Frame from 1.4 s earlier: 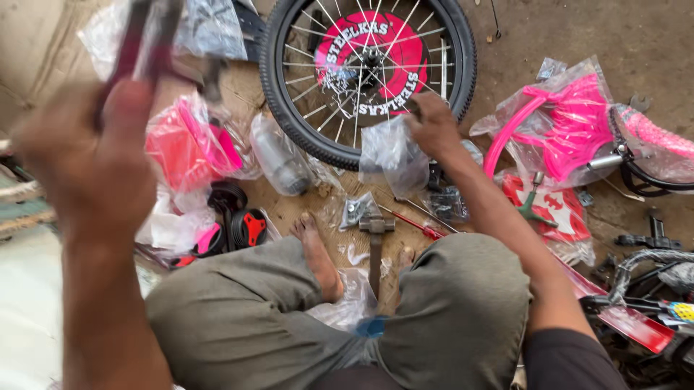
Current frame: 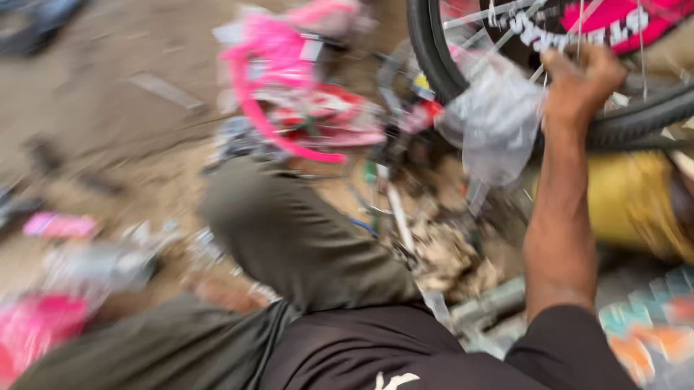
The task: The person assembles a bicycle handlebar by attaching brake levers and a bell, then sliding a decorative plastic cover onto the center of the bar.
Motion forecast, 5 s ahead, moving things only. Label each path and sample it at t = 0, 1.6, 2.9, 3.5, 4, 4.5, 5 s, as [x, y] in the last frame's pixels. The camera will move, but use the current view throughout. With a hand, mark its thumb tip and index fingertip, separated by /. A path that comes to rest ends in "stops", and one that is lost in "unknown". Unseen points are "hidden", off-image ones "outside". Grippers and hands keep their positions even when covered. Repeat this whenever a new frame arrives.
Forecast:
bicycle wheel with pink disc: [580, 13] hidden [469, 142] stops
small clear plastic bag: [493, 121] [449, 216] stops
plastic-wrapped bicycle handlebar: hidden [37, 281] [214, 267] stops
black brake lever: hidden [165, 181] [131, 216] [34, 279] [149, 216] [161, 209] [168, 214]
black brake lever: hidden hidden [199, 192] [228, 147] [203, 179] [220, 176] [144, 212]
left hand: [78, 122]/[67, 144] [105, 238]/[102, 244] [161, 216]/[143, 207] [73, 263]/[63, 266] [170, 217]/[152, 215] [179, 215]/[152, 206] [199, 208]/[193, 213]
right hand: [554, 66]/[570, 54] [292, 17]/outside [182, 204]/[175, 191] [201, 136]/[197, 130] [189, 167]/[187, 166] [188, 169]/[187, 169] [219, 113]/[219, 94]

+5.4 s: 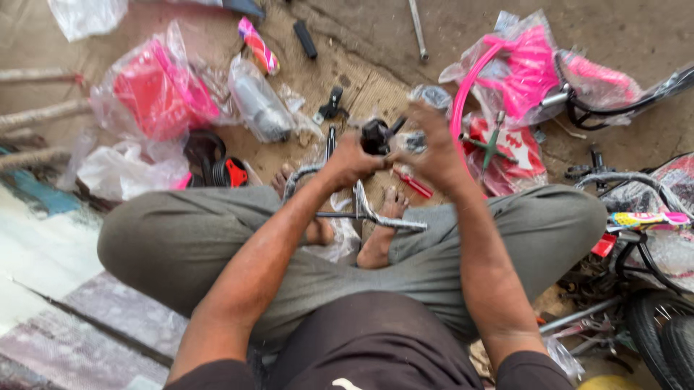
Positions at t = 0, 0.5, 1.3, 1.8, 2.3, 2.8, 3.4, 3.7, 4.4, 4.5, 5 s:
plastic-wrapped bicycle handlebar: [342, 195] [342, 195] [342, 195] [342, 195] [342, 195] [325, 197] [316, 188] [325, 172] [317, 166] [312, 159] [322, 141]
black brake lever: [376, 136] [385, 140] [367, 141] [351, 143] [370, 144] [379, 159] [387, 163] [387, 163] hidden hidden hidden
black brake lever: [333, 105] [333, 105] [333, 105] [333, 105] [333, 105] [333, 105] [339, 100] [433, 77] [391, 148] [385, 132] [414, 95]
left hand: [390, 166]/[383, 155] [374, 163]/[373, 147] [350, 136]/[372, 144] [327, 134]/[364, 135] [359, 155]/[369, 157] [394, 230]/[400, 216] [389, 214]/[399, 202] [360, 185]/[368, 176] [364, 169]/[363, 156] [364, 161]/[363, 152] [377, 146]/[377, 138]
right hand: [398, 155]/[408, 112] [438, 108]/[433, 111] [508, 107]/[522, 95] [378, 185]/[365, 151] [395, 145]/[384, 131] [384, 129]/[383, 122] [352, 110]/[349, 98] [443, 99]/[427, 87] [395, 153]/[385, 160] [391, 145]/[379, 157] [449, 97]/[430, 113]

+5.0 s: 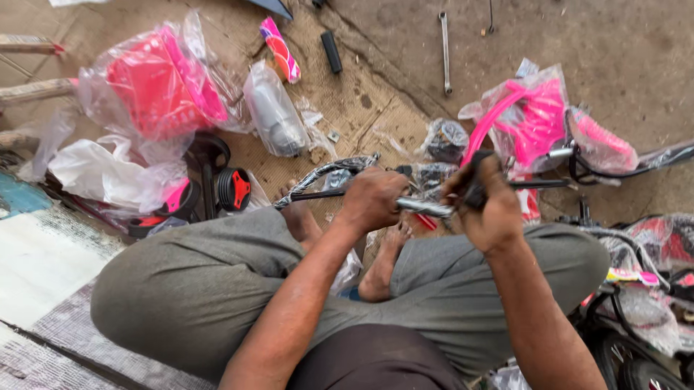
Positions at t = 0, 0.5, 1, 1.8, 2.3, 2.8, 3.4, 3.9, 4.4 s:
plastic-wrapped bicycle handlebar: [342, 184] [367, 201] [376, 205] [368, 191] [372, 187] [373, 188] [365, 179] [361, 185] [363, 191]
black brake lever: [477, 184] [437, 228] [442, 224] [458, 211] stops
left hand: [400, 197]/[402, 191] [433, 210]/[431, 200] [441, 217]/[440, 211] [431, 216]/[436, 211] [428, 223]/[433, 217] [427, 222]/[432, 217] [418, 209]/[420, 202] [414, 224]/[411, 214] [414, 211]/[410, 208]
right hand: [487, 166]/[463, 176] [423, 228]/[427, 226] [473, 240]/[467, 229] [462, 221]/[457, 219] [501, 197]/[493, 197] [456, 229]/[461, 239] [489, 255]/[485, 249] [469, 233]/[455, 233] [426, 245]/[423, 261]

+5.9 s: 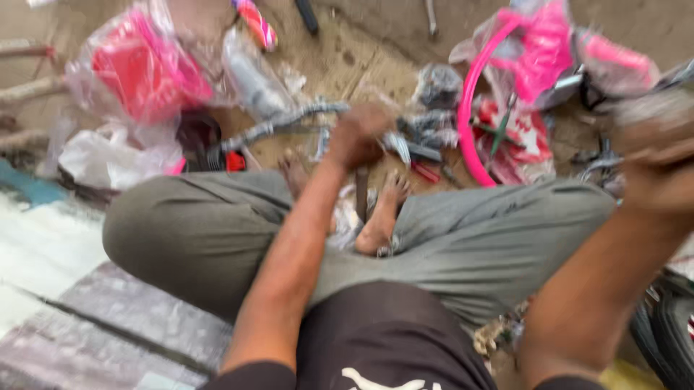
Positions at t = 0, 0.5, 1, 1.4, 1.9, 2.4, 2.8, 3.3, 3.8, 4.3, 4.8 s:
plastic-wrapped bicycle handlebar: [320, 119] [310, 108] [308, 104] [304, 108] [307, 110] [307, 108] [310, 119] [309, 121] [305, 107] [300, 101] [307, 108]
black brake lever: hidden hidden [418, 141] [418, 141] [422, 145] [424, 132] [473, 142] [412, 117] [401, 117] [377, 93] [406, 99]
black brake lever: [418, 128] [406, 126] [413, 99] [422, 110] [391, 107] stops
left hand: [386, 142]/[384, 136] [387, 124]/[383, 116] [375, 123]/[367, 117] [372, 118]/[365, 113] [373, 115]/[368, 110] [376, 112]/[368, 111] [375, 129]/[367, 122] [375, 136]/[365, 130] [379, 124]/[370, 124] [382, 112]/[367, 110] [368, 114]/[367, 103]
right hand: [556, 120]/[547, 123] [422, 133]/[421, 123] [413, 121]/[415, 92] [419, 122]/[416, 104] [439, 145]/[433, 136] [414, 152]/[421, 142] [459, 159]/[464, 125] [411, 115]/[414, 110] [387, 128]/[389, 129] [373, 107]/[371, 103] [415, 199]/[411, 171]

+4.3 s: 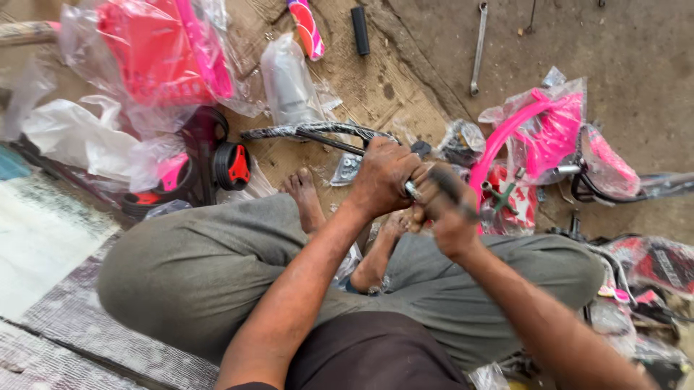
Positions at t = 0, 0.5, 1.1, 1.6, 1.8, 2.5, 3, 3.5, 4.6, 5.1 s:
plastic-wrapped bicycle handlebar: [342, 138] [345, 145] [370, 143] [362, 152] [362, 147] [354, 163] [357, 167] [359, 163] [337, 146] [336, 142]
black brake lever: [445, 186] [462, 185] [498, 231] [471, 204] [464, 189] [452, 163] [449, 164] [467, 183] [401, 135] [398, 135]
black rubber handle grip: [360, 30] [360, 30] [360, 30] [360, 30] [360, 30] [360, 30] [360, 30] [360, 30] [360, 30] [422, 91]
scrap of clear plastic wrap: hidden hidden hidden hidden hidden [489, 203] [416, 217] stops
left hand: [427, 181]/[412, 174] [408, 171]/[412, 162] [449, 190]/[447, 191] [443, 192]/[441, 190] [441, 184]/[440, 180] [426, 166]/[424, 163] [427, 172]/[427, 166] [436, 177]/[435, 177] [397, 147]/[389, 143] [390, 149]/[382, 143]
right hand: [429, 189]/[426, 179] [431, 276]/[437, 249] [480, 257]/[491, 195] [452, 234]/[457, 166] [450, 223]/[461, 152] [480, 221]/[475, 208] [486, 239]/[511, 215] [450, 209]/[473, 151] [393, 70]/[404, 32] [418, 97]/[409, 82]

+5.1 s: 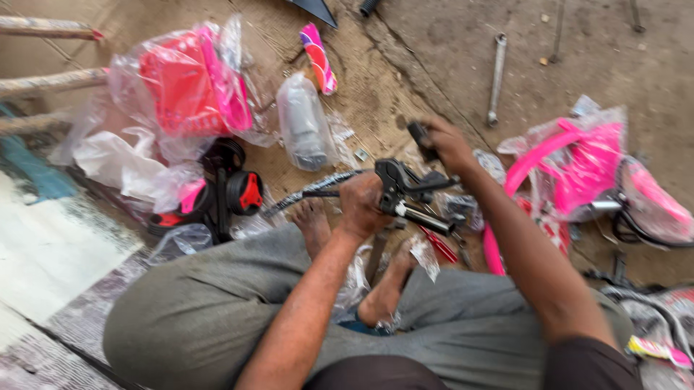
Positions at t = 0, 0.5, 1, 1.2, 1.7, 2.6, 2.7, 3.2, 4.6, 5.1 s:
plastic-wrapped bicycle handlebar: [338, 186] [350, 211] [354, 211] [352, 213] [354, 205] [344, 211] [346, 207] [345, 202] [419, 164] [378, 174]
black brake lever: [397, 182] [408, 208] [415, 223] [412, 226] [413, 210] [413, 223] [422, 209] [427, 217] [471, 81] [331, 117]
black brake lever: [433, 194] [433, 194] [433, 194] [433, 194] [433, 194] hidden hidden hidden [411, 171] [469, 173]
black rubber handle grip: [422, 141] outside [461, 356] [430, 335] [427, 318] [421, 294] [416, 296] [410, 294] [611, 163] [359, 177]
left hand: [392, 195]/[384, 189] [400, 220]/[392, 220] [413, 233]/[409, 225] [416, 231]/[413, 223] [413, 226]/[401, 218] [425, 196]/[411, 197] [427, 196]/[412, 197] [441, 193]/[427, 199] [405, 260]/[405, 230] [443, 195]/[436, 187]
right hand: [425, 142]/[417, 128] [490, 265]/[469, 265] [453, 281]/[461, 261] [436, 272]/[444, 253] [415, 255]/[430, 248] [422, 257]/[421, 236] [418, 255]/[420, 232] [420, 263]/[424, 248] [416, 180]/[431, 168] [469, 191]/[481, 169]

